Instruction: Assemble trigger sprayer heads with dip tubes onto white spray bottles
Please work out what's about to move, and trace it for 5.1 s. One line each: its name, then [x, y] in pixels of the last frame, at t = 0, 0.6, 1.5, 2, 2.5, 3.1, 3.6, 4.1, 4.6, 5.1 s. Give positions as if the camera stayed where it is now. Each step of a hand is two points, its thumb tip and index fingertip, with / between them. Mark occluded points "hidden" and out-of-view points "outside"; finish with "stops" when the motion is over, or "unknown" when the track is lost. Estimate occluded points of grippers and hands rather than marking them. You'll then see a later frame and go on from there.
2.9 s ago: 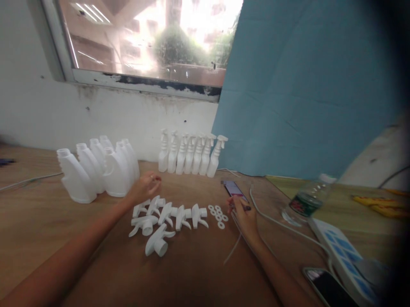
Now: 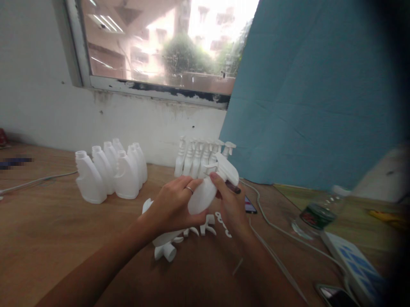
white plastic bottle: [186, 211] [178, 235] [126, 198] [111, 188] [113, 187] [114, 186] [115, 185] [118, 183] stops
white trigger sprayer head: [225, 169] [225, 165] [290, 160] [253, 191] [253, 191] [250, 196] [253, 193] [245, 192] [242, 197] [243, 199]
awl with dark red handle: [233, 188] [252, 205] [330, 183] hidden hidden [264, 207] [262, 207] [255, 207] [254, 209] [255, 211]
translucent dip tube: hidden hidden hidden [273, 246] [254, 216] [259, 233] hidden hidden hidden hidden
left hand: [206, 211]/[205, 182] [191, 191]/[211, 190] unknown
right hand: [213, 174]/[212, 173] [222, 174]/[209, 173] [295, 172]/[300, 178] [258, 194]/[263, 201] [256, 194]/[265, 206] [250, 199]/[250, 202] [254, 199]/[254, 194] [246, 199]/[248, 194] [245, 202]/[247, 197] [245, 202]/[248, 198]

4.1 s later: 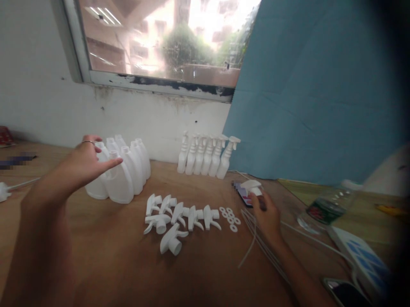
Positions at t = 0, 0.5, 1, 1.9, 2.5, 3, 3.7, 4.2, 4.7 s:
white trigger sprayer head: [252, 187] [248, 192] [249, 194] [210, 217] [170, 201] [171, 203] [168, 211] [164, 205] [158, 190]
awl with dark red handle: [261, 201] [260, 203] [260, 205] [234, 224] [219, 193] [202, 207] [210, 205] [193, 228] [237, 207]
small white ring gasket: hidden hidden hidden hidden hidden hidden hidden [170, 203] [213, 189]
right hand: [252, 194]/[254, 188] [250, 196]/[253, 191] [250, 197]/[253, 192] [216, 210]/[215, 216] [218, 180]/[201, 181] [191, 207]/[187, 206] [193, 206]/[194, 215] [181, 222]/[169, 214] [224, 202]/[215, 197]

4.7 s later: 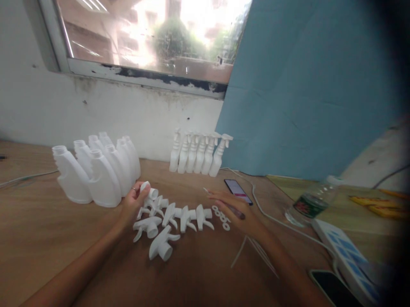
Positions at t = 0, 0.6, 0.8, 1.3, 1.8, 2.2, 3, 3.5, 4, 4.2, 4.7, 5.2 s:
white trigger sprayer head: [147, 192] [152, 197] [153, 198] [163, 210] [183, 257] [182, 253] [179, 250] [181, 250] [182, 250] [182, 251] [180, 251] [178, 246]
white trigger sprayer head: [162, 245] [162, 245] [162, 245] [162, 245] [162, 245] [162, 245] [162, 245] [163, 251] [166, 247] [160, 234] [161, 242] [160, 245]
white trigger sprayer head: [147, 227] [147, 227] [147, 227] [147, 227] [147, 227] [147, 227] [142, 252] stops
awl with dark red handle: [231, 208] [242, 209] [243, 209] [246, 210] [243, 212] [239, 215] [208, 273] [207, 270] [206, 269] [207, 269] [205, 269] [203, 265]
left hand: [149, 186]/[148, 189] [154, 190]/[153, 190] [154, 190]/[152, 190] [168, 205]/[165, 202] [187, 245]/[188, 233] [154, 221]/[161, 218] [157, 229]/[166, 230] [159, 241]/[171, 231] [157, 240]/[162, 227] [149, 237]/[161, 232] [160, 265]/[164, 247] [166, 232]/[169, 230]
right hand: [217, 203]/[208, 198] [230, 200]/[225, 207] [231, 200]/[228, 209] [234, 200]/[231, 211] [232, 202]/[230, 214] [228, 207]/[223, 209] [187, 277]/[182, 255] [193, 269]/[186, 258] [190, 275]/[185, 255] [191, 273]/[186, 255] [189, 266]/[184, 252] [188, 259]/[181, 247]

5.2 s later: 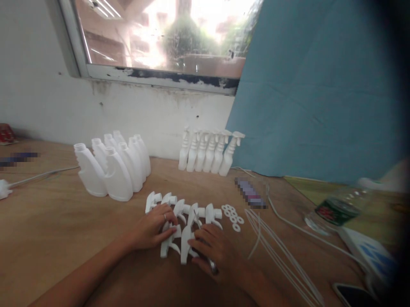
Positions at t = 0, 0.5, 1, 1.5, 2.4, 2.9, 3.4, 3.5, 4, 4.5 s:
white plastic bottle: [183, 157] [183, 157] [183, 157] [183, 157] [183, 157] [183, 157] [186, 158] [185, 158] [183, 176] [175, 255]
white trigger sprayer head: [186, 132] [186, 132] [186, 132] [186, 132] [186, 132] [186, 132] [189, 132] [188, 132] [169, 124] [213, 184]
awl with dark red handle: [211, 263] [211, 263] [210, 263] [214, 261] [214, 262] [220, 261] [225, 254] [225, 253] [233, 233] [227, 204]
left hand: [175, 228]/[177, 227] [176, 225]/[176, 224] [174, 222]/[176, 223] [173, 220]/[175, 220] [171, 217]/[174, 218] [182, 167]/[183, 163] [190, 153]/[192, 141] [190, 153]/[191, 141] [188, 149]/[168, 147] [200, 229]/[199, 209]
right hand: [196, 257]/[189, 244] [197, 255]/[189, 245] [197, 253]/[189, 244] [199, 248]/[192, 238] [199, 248]/[194, 241] [204, 247]/[200, 240] [211, 236]/[206, 233] [211, 235]/[206, 233] [221, 223]/[213, 219] [195, 199]/[199, 192]

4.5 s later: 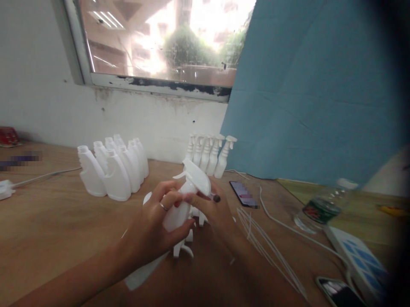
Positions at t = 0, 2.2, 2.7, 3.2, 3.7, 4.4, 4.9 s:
white plastic bottle: [163, 235] hidden hidden [88, 181] stops
white trigger sprayer head: [195, 177] [265, 187] [262, 188] [249, 177] [182, 209] [171, 207] [175, 213]
awl with dark red handle: [211, 197] [294, 202] [274, 197] [258, 193] [208, 232] [206, 233] [204, 243]
translucent dip tube: hidden [284, 256] [283, 261] [260, 248] [254, 251] stops
right hand: [184, 193]/[188, 187] [270, 189]/[273, 198] [260, 190]/[264, 198] [247, 184]/[246, 179] [192, 225]/[190, 206] [197, 233]/[188, 221] [196, 237]/[186, 230]

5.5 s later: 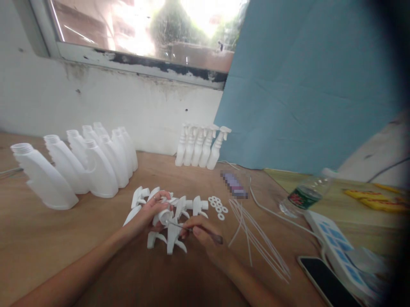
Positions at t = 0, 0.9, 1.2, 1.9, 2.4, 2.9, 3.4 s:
white trigger sprayer head: [165, 213] [170, 204] [197, 249] [197, 242] stops
white spray bottle with trigger head: [181, 148] [181, 148] [181, 148] [181, 148] [181, 148] [182, 148] [190, 176]
awl with dark red handle: [204, 233] [236, 217] [241, 203] [249, 205] [252, 205] [253, 204] [235, 174]
small white ring gasket: [167, 219] [214, 192] [222, 197] hidden hidden hidden hidden
left hand: [169, 203]/[169, 200] [173, 211]/[165, 185] [187, 250]/[199, 240] [194, 273]/[206, 255] [185, 163]/[186, 154] [189, 148]/[188, 137] [200, 158]/[185, 149]
right hand: [193, 228]/[184, 229] [224, 208]/[215, 200] [231, 195]/[224, 197] [237, 191]/[228, 203] [240, 192]/[231, 203] [243, 191]/[233, 203] [229, 166]/[220, 164]

